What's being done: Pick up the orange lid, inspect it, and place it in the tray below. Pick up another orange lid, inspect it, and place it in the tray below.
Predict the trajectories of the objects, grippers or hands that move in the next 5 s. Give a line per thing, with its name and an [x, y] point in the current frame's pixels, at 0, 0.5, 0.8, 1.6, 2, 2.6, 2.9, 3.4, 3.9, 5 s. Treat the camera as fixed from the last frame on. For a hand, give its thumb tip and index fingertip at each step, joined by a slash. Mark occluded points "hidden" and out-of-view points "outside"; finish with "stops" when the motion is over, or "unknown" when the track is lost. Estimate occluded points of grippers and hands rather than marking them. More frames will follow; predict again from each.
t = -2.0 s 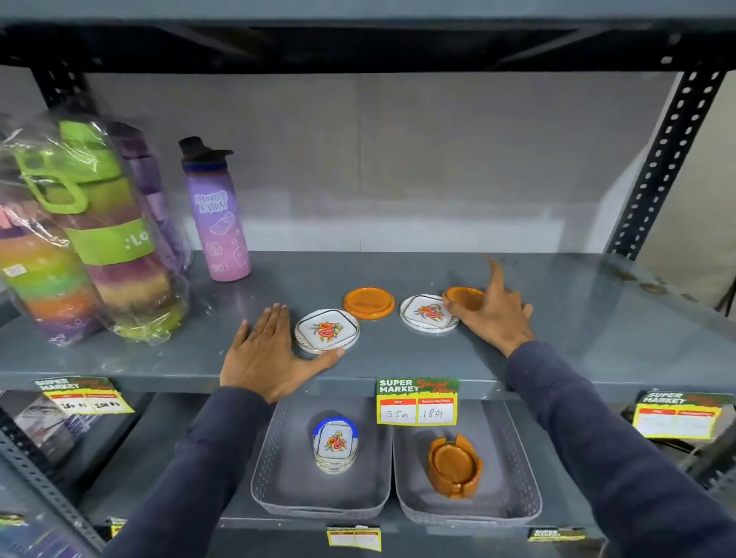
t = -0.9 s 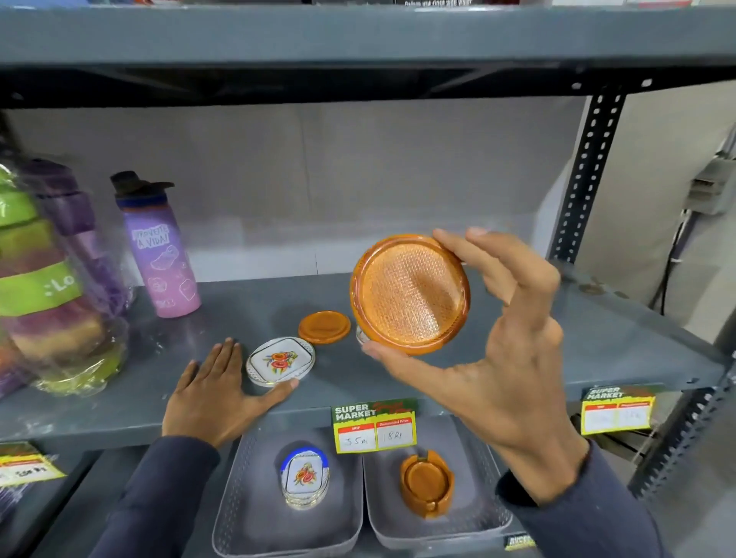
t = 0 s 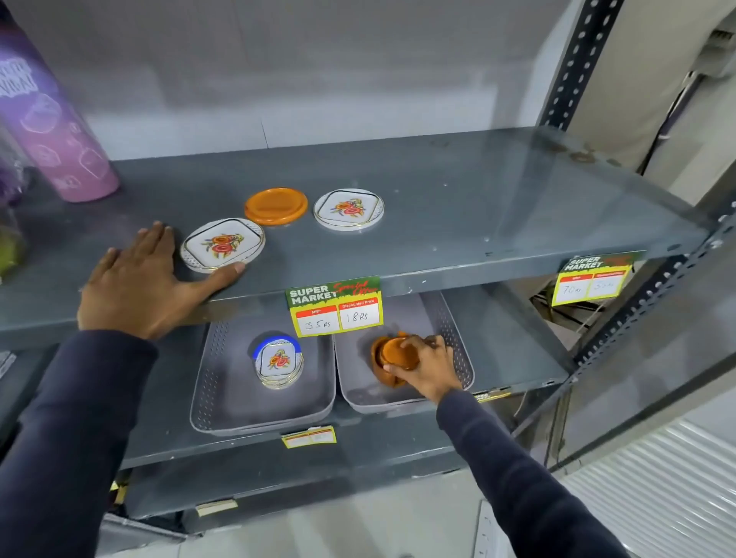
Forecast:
round orange lid: [276, 206] [276, 206] [276, 206] [276, 205] [277, 201] [265, 112] [335, 181] [410, 350] [395, 352] [394, 354]
left hand: [238, 267]/[174, 239] [237, 266]/[172, 233] [237, 265]/[171, 231] [238, 267]/[167, 225] [237, 264]/[165, 223] [230, 265]/[173, 223] [235, 264]/[168, 225] [236, 267]/[175, 236] [239, 265]/[177, 233] [237, 264]/[170, 225]
right hand: [384, 372]/[400, 348] [382, 371]/[393, 346] [396, 342]/[400, 334] [254, 220]/[270, 144] [258, 223]/[268, 154] [235, 245]/outside [316, 295]/[387, 114] [402, 379]/[419, 341] [391, 376]/[400, 357] [317, 223]/[354, 144]

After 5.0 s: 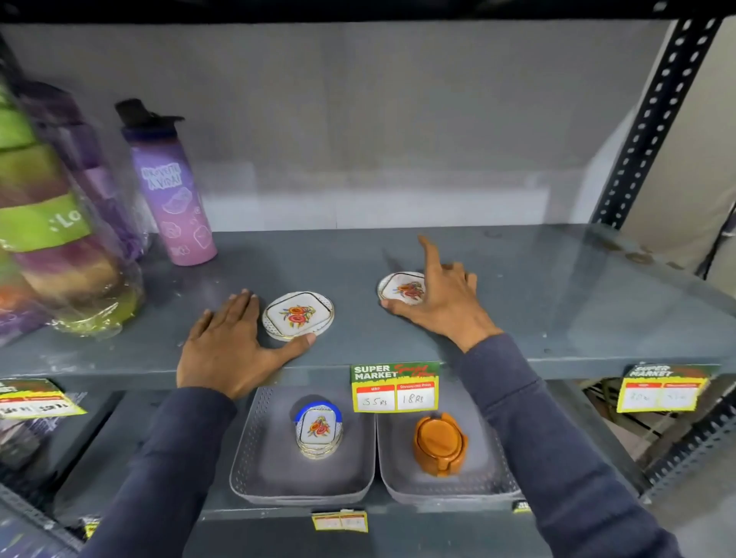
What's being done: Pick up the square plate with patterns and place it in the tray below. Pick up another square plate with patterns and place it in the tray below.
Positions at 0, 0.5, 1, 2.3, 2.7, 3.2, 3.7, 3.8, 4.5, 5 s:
white floral patterned plate: [407, 290] [388, 245] [321, 318] [302, 436] [309, 421] [296, 428] stops
white floral patterned plate: [298, 315] [298, 315] [298, 315] [298, 315] [298, 315] [298, 315] [298, 315] [296, 314] [292, 257] [273, 314]
left hand: [310, 336]/[256, 293] [311, 335]/[256, 294] [306, 340]/[261, 291] [310, 339]/[255, 299] [309, 339]/[256, 300] [310, 341]/[256, 304] [298, 342]/[256, 295] [306, 349]/[257, 294] [311, 344]/[262, 294] [289, 348]/[264, 296]
right hand: [381, 303]/[420, 238] [352, 304]/[431, 168] [325, 400]/[383, 250] [299, 463]/[311, 434] [308, 447]/[316, 420] [288, 451]/[294, 416] [260, 327]/[300, 255] [259, 327]/[311, 251] [248, 313]/[342, 166] [241, 395]/[317, 226]

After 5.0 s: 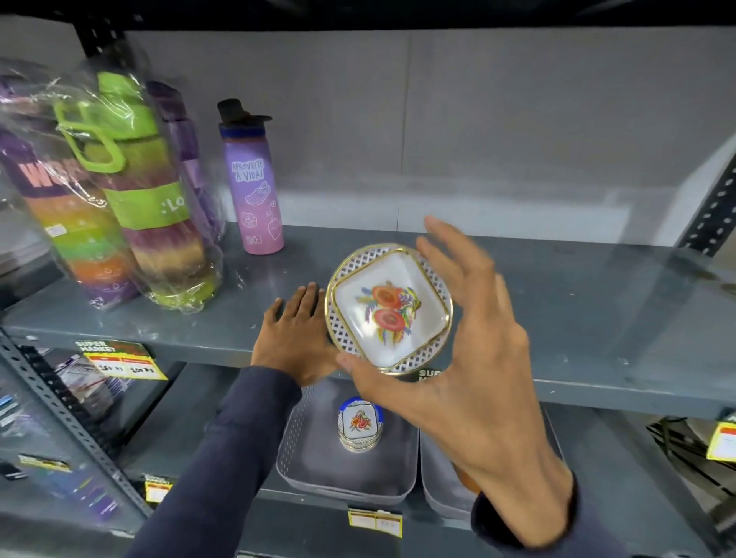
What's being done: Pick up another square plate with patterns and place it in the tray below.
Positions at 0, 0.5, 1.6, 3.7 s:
white floral patterned plate: [389, 308] [348, 443] [353, 416] [366, 413]
left hand: [355, 343]/[330, 291] [365, 330]/[321, 290] stops
right hand: [339, 382]/[427, 227] [326, 480]/[342, 423] [343, 443]/[356, 413] [473, 473]/[476, 441]

